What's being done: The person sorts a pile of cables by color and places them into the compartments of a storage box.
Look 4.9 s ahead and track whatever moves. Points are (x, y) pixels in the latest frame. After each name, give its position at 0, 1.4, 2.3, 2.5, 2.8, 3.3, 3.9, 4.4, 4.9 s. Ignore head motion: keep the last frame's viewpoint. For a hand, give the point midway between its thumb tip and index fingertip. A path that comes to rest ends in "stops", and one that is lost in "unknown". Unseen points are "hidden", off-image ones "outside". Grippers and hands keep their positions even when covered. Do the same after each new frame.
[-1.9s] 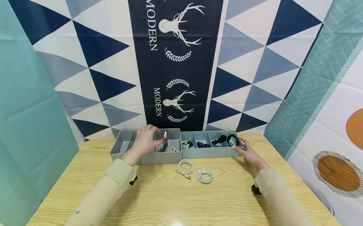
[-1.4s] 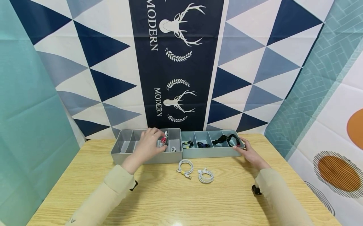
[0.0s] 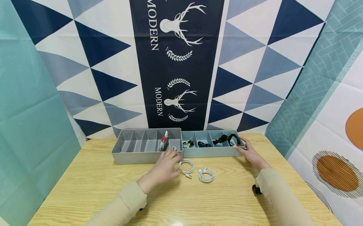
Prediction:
coiled white cable with yellow tie: (186, 168) (185, 169) (183, 173) (183, 173) (180, 173) (178, 174) (176, 171) (172, 164) (169, 158)
left hand: (187, 166) (188, 177) (186, 178) (186, 176) (184, 174) (182, 172) (180, 168) (175, 162) (172, 156)

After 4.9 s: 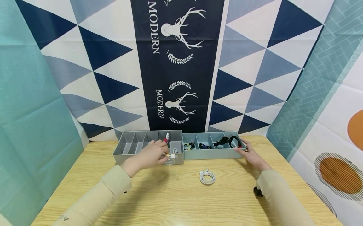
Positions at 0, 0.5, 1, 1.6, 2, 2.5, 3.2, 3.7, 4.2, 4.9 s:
coiled white cable with yellow tie: (170, 159) (165, 154) (160, 146) (155, 141) (154, 140) (152, 141) (152, 141) stops
left hand: (173, 157) (169, 152) (164, 145) (160, 139) (158, 139) stops

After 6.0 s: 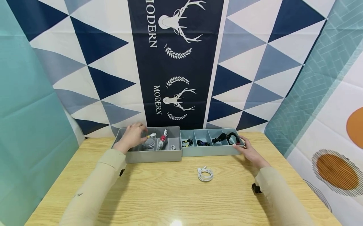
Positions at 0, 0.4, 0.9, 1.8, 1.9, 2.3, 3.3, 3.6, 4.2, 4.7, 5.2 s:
left hand: (154, 135) (153, 134) (158, 136) (173, 145) (174, 146) (184, 154) (197, 165) (200, 168) (206, 169) (208, 174) (207, 178)

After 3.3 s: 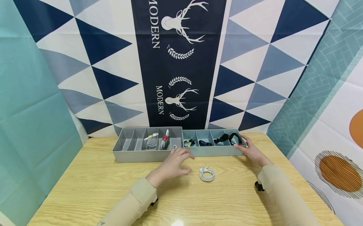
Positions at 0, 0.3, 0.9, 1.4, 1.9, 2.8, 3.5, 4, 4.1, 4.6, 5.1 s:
coiled white cable: (208, 175) (208, 175) (208, 175) (208, 175) (207, 175) (200, 174) (192, 170) (187, 166) (185, 164) (179, 158) (171, 151)
left hand: (199, 164) (202, 168) (208, 169) (210, 174) (208, 178) (203, 170) (195, 167) (189, 162) (187, 161) (180, 154) (172, 148)

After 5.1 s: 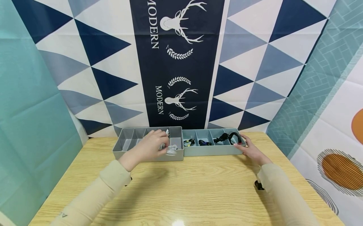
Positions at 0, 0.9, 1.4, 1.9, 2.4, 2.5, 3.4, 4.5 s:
coiled white cable: (171, 151) (155, 135) (147, 132) (143, 133) (140, 134) (140, 135) (137, 142) (138, 143)
left hand: (172, 147) (156, 134) (148, 131) unknown

